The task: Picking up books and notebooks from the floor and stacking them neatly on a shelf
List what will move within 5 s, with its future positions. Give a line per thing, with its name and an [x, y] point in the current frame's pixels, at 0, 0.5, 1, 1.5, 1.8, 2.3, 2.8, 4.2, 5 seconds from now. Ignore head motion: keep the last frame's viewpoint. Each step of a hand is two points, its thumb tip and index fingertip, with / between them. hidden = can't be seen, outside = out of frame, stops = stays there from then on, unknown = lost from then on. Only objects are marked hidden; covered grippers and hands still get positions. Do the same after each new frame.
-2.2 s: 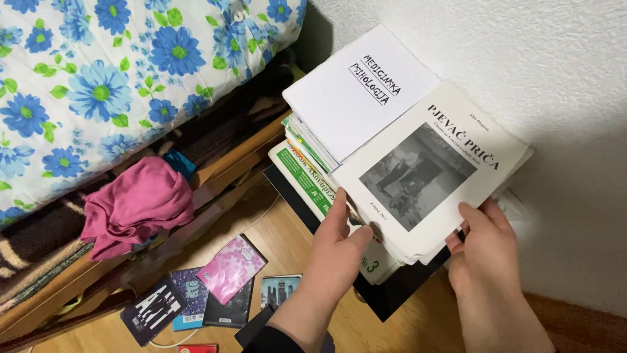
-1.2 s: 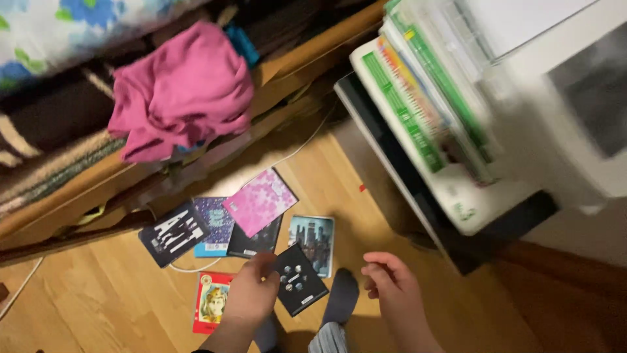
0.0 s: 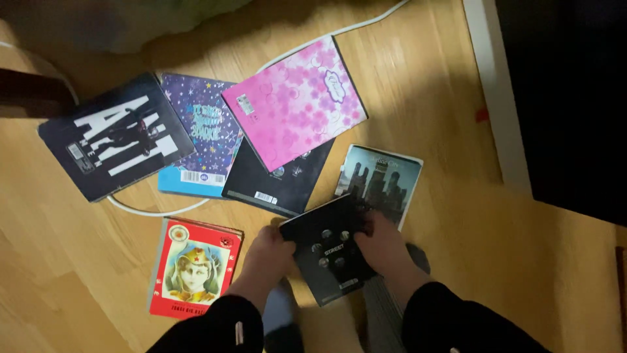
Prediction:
black-and-white cityscape notebook: [331, 249] [331, 249] [330, 227] [414, 209] [492, 232] hidden hidden hidden hidden
left hand: [287, 246]/[282, 240] [303, 237]/[292, 217] [348, 272]/[322, 228] [360, 272]/[372, 226] [467, 315]/[453, 245] unknown
right hand: [359, 233]/[363, 221] [355, 226]/[373, 218] [350, 216]/[374, 208] [409, 222]/[406, 222] [524, 239]/[504, 218] unknown

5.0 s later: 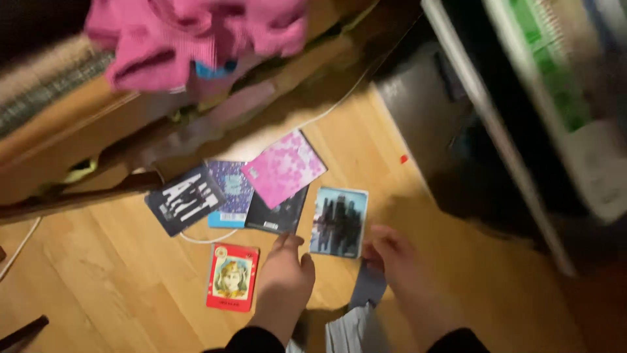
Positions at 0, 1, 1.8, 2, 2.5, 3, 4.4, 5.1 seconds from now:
pink floral and plaid notebook: [284, 168] [281, 167] [290, 166] [301, 168] [336, 187] [335, 202] outside outside
left hand: [303, 255]/[301, 242] [288, 207]/[272, 174] [285, 202]/[288, 184] [281, 200]/[287, 181] [301, 224]/[306, 211] [291, 233]/[302, 221] outside outside
right hand: [376, 240]/[372, 230] [310, 201]/[311, 194] [307, 185]/[310, 181] [303, 188]/[307, 179] [338, 194]/[337, 191] [362, 216]/[367, 208] outside outside

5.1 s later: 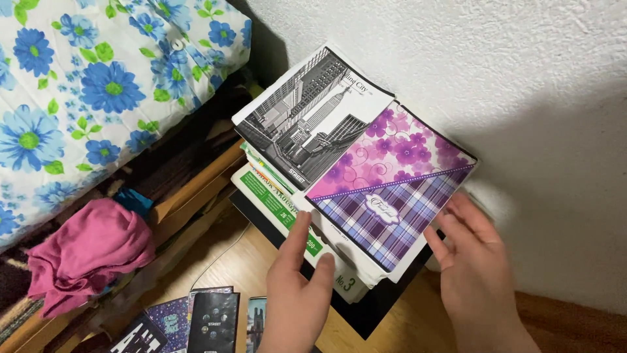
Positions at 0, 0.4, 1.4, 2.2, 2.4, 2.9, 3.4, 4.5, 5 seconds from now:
blue skyline notebook: [257, 322] [257, 322] [257, 322] [257, 322] [257, 322] [253, 327] [247, 334] outside outside
left hand: [326, 258]/[308, 214] [347, 279]/[333, 224] outside [234, 346]/[235, 339] [245, 335]/[244, 328] [249, 338]/[246, 336] [245, 344]/[249, 329] outside outside
right hand: [448, 217]/[452, 195] [433, 226]/[437, 187] outside [301, 338]/[307, 330] [294, 332]/[307, 324] [292, 327]/[299, 323] [282, 326]/[294, 324] outside/[278, 351] outside

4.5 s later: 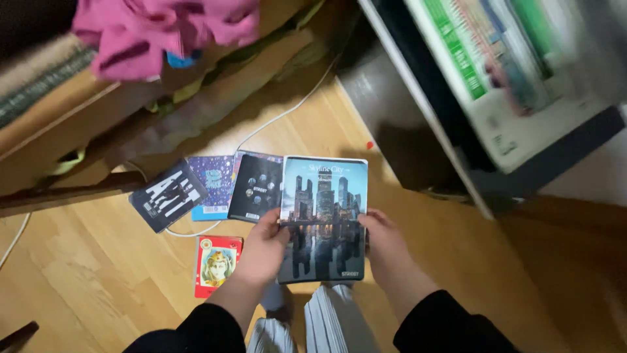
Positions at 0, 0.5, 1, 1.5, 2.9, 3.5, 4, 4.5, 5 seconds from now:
blue skyline notebook: [323, 220] [399, 213] [579, 110] outside hidden hidden hidden hidden hidden
red book with soldier portrait: [218, 267] [218, 267] [218, 267] [218, 267] [218, 267] [218, 267] [221, 260] [246, 250] [253, 261]
left hand: [281, 235]/[286, 213] [340, 223]/[353, 188] [546, 78]/[564, 41] outside [174, 277]/[183, 266] [194, 282]/[197, 277] [198, 270]/[192, 267] [230, 261]/[228, 252] [239, 268]/[236, 261]
right hand: [359, 217]/[359, 214] [450, 208]/[424, 207] outside outside [305, 249]/[300, 238] [262, 266]/[265, 260] [239, 260]/[253, 248] [260, 243]/[264, 235] [271, 249]/[273, 243]

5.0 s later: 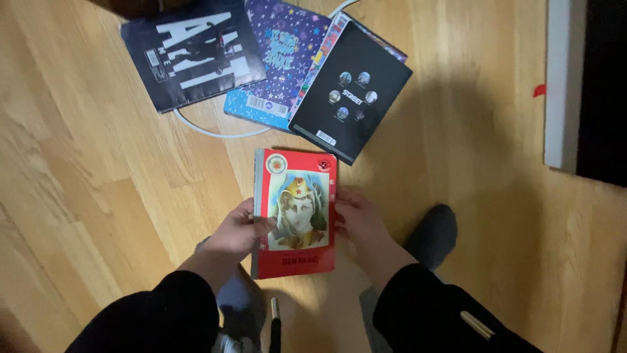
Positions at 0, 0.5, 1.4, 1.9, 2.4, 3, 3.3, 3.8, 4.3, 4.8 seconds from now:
red book with soldier portrait: [295, 213] [352, 224] hidden hidden hidden hidden hidden hidden hidden hidden
left hand: [281, 221]/[278, 209] [329, 246]/[332, 212] unknown
right hand: [330, 206]/[330, 196] [399, 224]/[390, 212] unknown

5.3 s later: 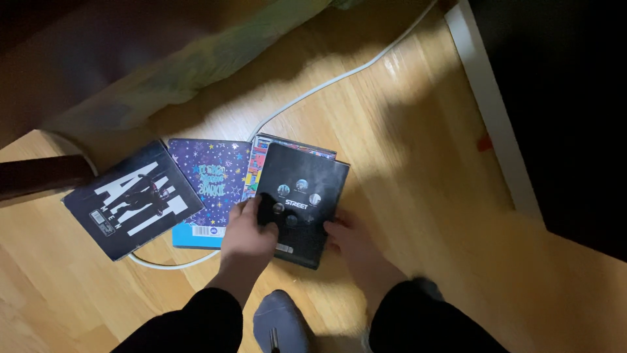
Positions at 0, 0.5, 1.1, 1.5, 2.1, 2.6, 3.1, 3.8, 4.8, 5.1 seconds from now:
black Tokyo skyline notebook: [298, 204] [305, 204] [314, 189] [359, 244] outside hidden hidden hidden hidden hidden
left hand: [274, 225]/[261, 199] [333, 259]/[312, 208] [312, 238]/[317, 212] [343, 286]/[350, 233] outside unknown
right hand: [320, 224]/[326, 215] [329, 226]/[331, 227] [330, 215]/[326, 212] [380, 238]/[354, 234] [588, 330]/[495, 337] unknown

